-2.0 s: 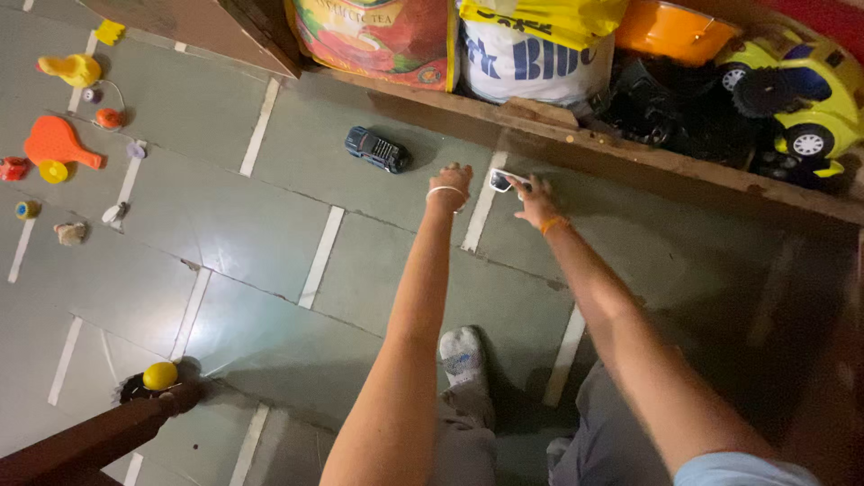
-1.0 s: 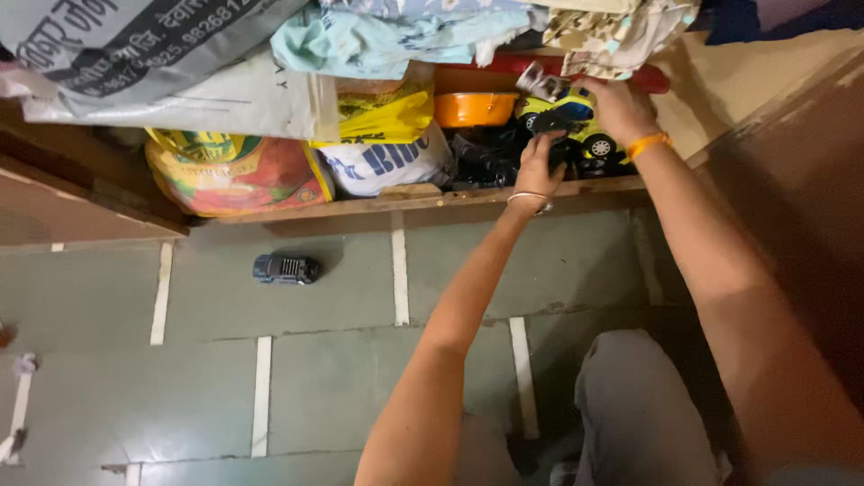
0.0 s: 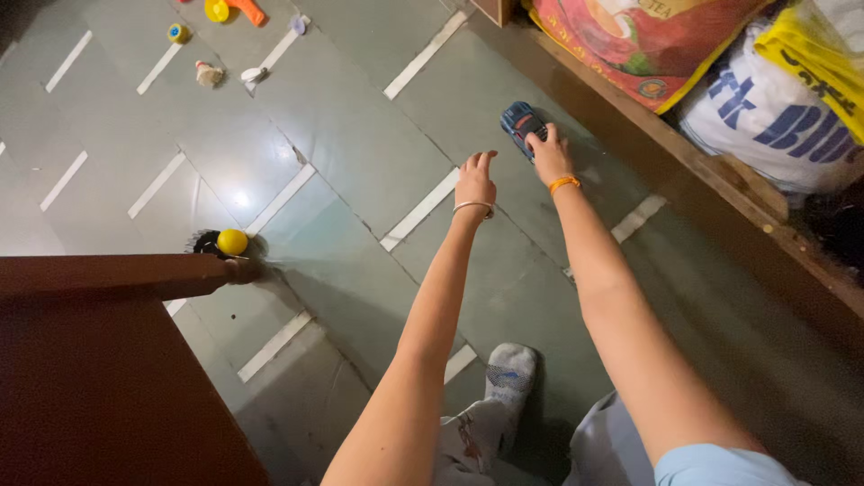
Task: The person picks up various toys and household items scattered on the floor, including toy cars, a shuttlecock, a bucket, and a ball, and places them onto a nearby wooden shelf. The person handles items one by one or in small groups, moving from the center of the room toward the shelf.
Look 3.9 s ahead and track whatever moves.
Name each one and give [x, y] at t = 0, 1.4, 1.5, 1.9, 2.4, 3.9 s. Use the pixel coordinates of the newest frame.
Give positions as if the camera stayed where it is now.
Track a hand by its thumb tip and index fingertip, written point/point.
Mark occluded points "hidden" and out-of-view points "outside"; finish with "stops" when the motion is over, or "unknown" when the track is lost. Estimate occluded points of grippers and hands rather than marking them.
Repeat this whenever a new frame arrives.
dark blue toy car: [525, 128] outside outside hidden hidden hidden
left hand: [486, 182]/[495, 151] outside outside [792, 286]/[828, 247] [559, 191]/[556, 133] unknown
right hand: [535, 162]/[528, 141] outside outside [801, 296]/[849, 265] [597, 159]/[616, 81] unknown

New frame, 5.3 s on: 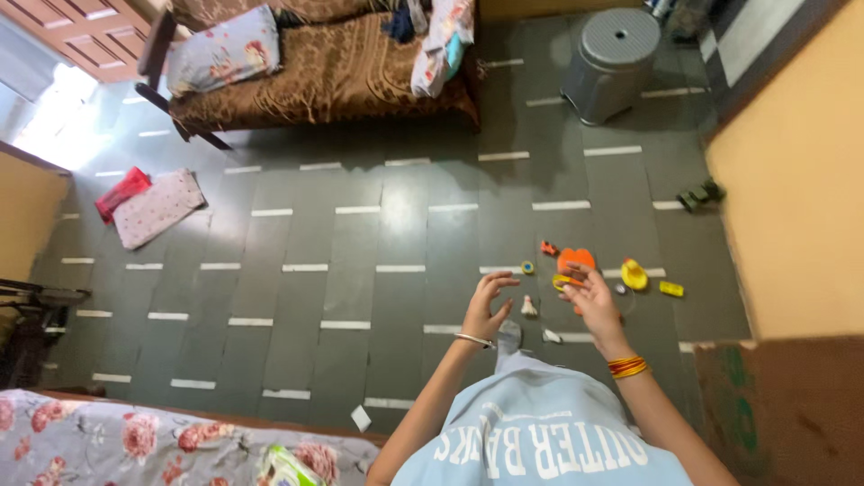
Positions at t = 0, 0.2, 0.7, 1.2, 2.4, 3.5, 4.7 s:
green toy truck: [701, 196] [701, 196] [701, 196] [701, 196] [701, 196] [689, 147] [536, 136]
left hand: [512, 302]/[516, 282] [497, 222]/[501, 202] [479, 92]/[484, 78] [564, 28]/[578, 16] [718, 61]/[734, 59] [662, 117]/[673, 118] [540, 134]/[532, 155]
right hand: [567, 287]/[568, 264] [545, 207]/[547, 184] [528, 91]/[534, 76] [591, 72]/[606, 67] [712, 90]/[729, 100] [678, 139]/[691, 143] [543, 49]/[529, 73]

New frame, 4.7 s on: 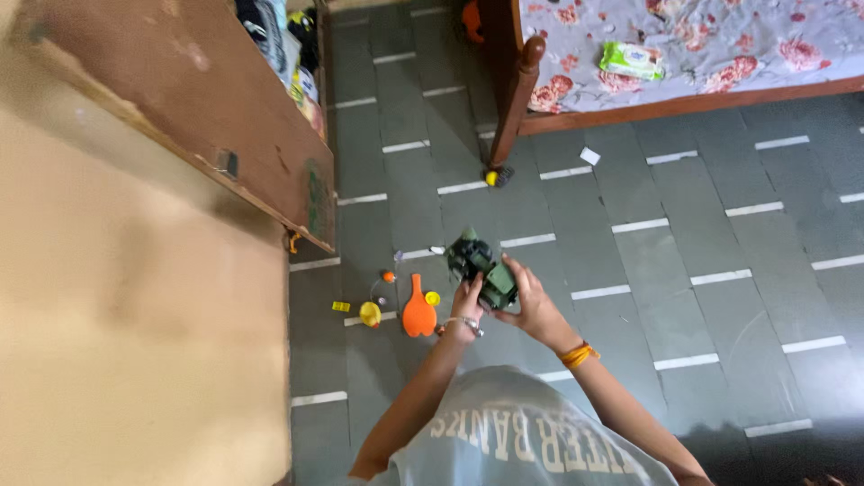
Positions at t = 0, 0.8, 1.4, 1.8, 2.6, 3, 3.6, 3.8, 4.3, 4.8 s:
green toy truck: [482, 270] [476, 64] outside outside outside outside hidden hidden hidden hidden
left hand: [478, 274]/[482, 267] [475, 74]/[476, 80] outside outside outside outside outside outside outside [396, 30]/[393, 43]
right hand: [492, 317]/[505, 257] [474, 69]/[494, 26] outside outside outside outside outside outside outside outside/[358, 8]

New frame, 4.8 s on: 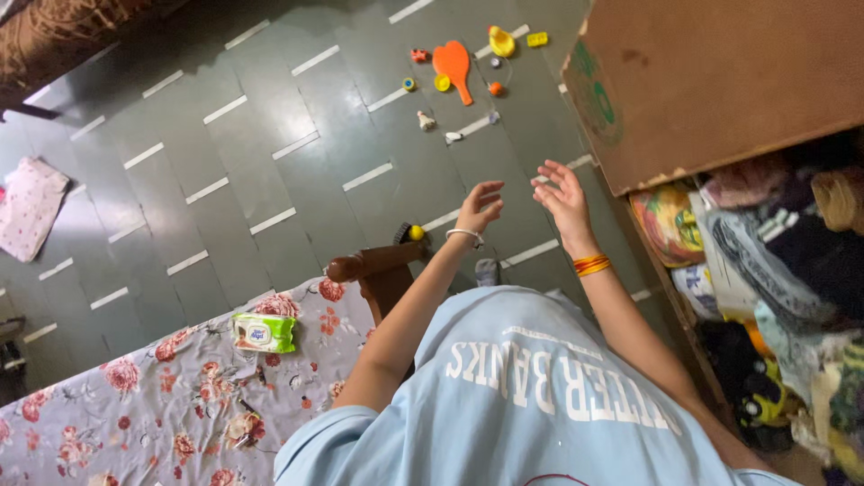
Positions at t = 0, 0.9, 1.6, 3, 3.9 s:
yellow toy duck: [501, 42] [501, 42] [498, 48] [509, 66] [530, 21]
yellow building block: [537, 39] [537, 39] [537, 39] hidden [508, 5]
small orange ball toy: [497, 89] [497, 89] hidden hidden [468, 3]
purple toy wheel: [495, 62] [495, 62] [495, 62] [496, 76] [469, 0]
left hand: [500, 201]/[499, 184] [501, 69]/[494, 60] [494, 92]/[493, 82] [500, 77]/[494, 69] outside
right hand: [540, 188]/[546, 164] [508, 66]/[508, 50] [497, 65]/[492, 39] [505, 64]/[509, 60] [531, 6]/[530, 3]

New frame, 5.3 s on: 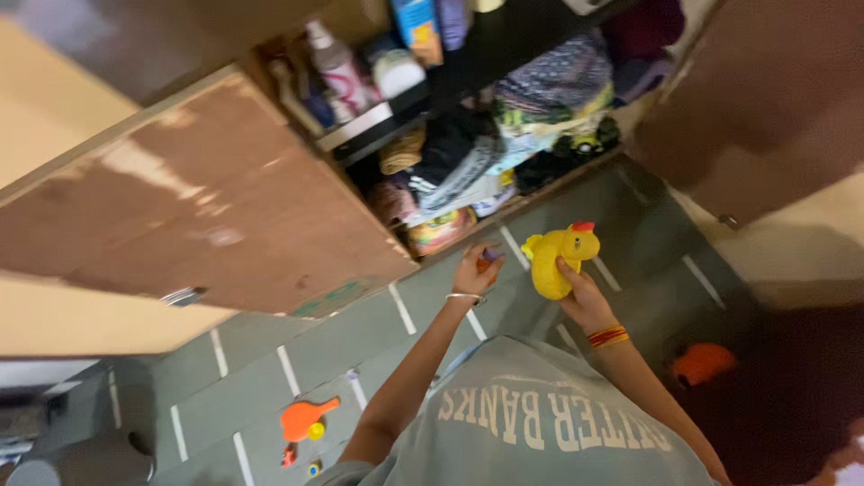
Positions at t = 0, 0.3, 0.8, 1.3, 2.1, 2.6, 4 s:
yellow toy duck: [562, 259] [661, 241] [683, 203] [680, 169] hidden hidden hidden
yellow building block: [531, 247] [634, 224] [666, 182] hidden hidden hidden hidden
small orange ball toy: [483, 263] [587, 224] [650, 165] hidden hidden hidden hidden
purple toy wheel: [490, 252] [600, 213] [663, 156] hidden hidden hidden hidden
left hand: [502, 258]/[496, 243] [610, 221]/[607, 207] [670, 167]/[666, 154] [664, 145]/[672, 141] [583, 133]/[580, 126] [635, 182]/[641, 166] outside
right hand: [563, 259]/[551, 250] [666, 240]/[647, 234] [690, 200]/[672, 201] [684, 163]/[668, 166] [610, 124]/[607, 127] [667, 164]/[661, 166] outside

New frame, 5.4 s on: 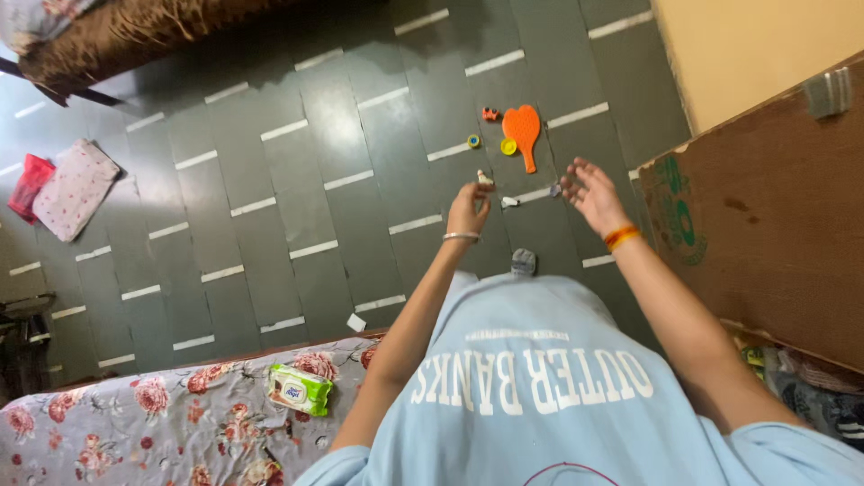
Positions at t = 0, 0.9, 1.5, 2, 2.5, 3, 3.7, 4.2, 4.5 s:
orange plastic paddle: [522, 130] [522, 130] [522, 130] [517, 134] [530, 130] [535, 103] [526, 342] outside outside
small yellow toy cup: [509, 146] [509, 146] [505, 151] [506, 151] [507, 152] [474, 137] [457, 293] [511, 407] [554, 463]
small orange toy vehicle: [490, 115] [490, 115] [489, 119] [489, 134] [492, 126] [481, 94] [521, 259] [592, 384] [636, 464]
yellow and blue toy wheel: [473, 140] [473, 140] [473, 140] [473, 140] [472, 115] [470, 65] hidden hidden hidden
left hand: [488, 200]/[490, 189] [448, 85]/[454, 75] [482, 126]/[489, 105] [492, 140]/[492, 120] [497, 126]/[491, 118] [478, 89]/[486, 82] [499, 255]/[521, 254] [577, 395]/[597, 383] [629, 484]/[650, 473]
right hand: [583, 171]/[578, 163] [485, 122]/[498, 124] [495, 145]/[511, 134] [515, 160]/[531, 155] [509, 132]/[512, 139] [488, 102]/[488, 110] [480, 292]/[479, 293] [546, 437]/[540, 426] outside

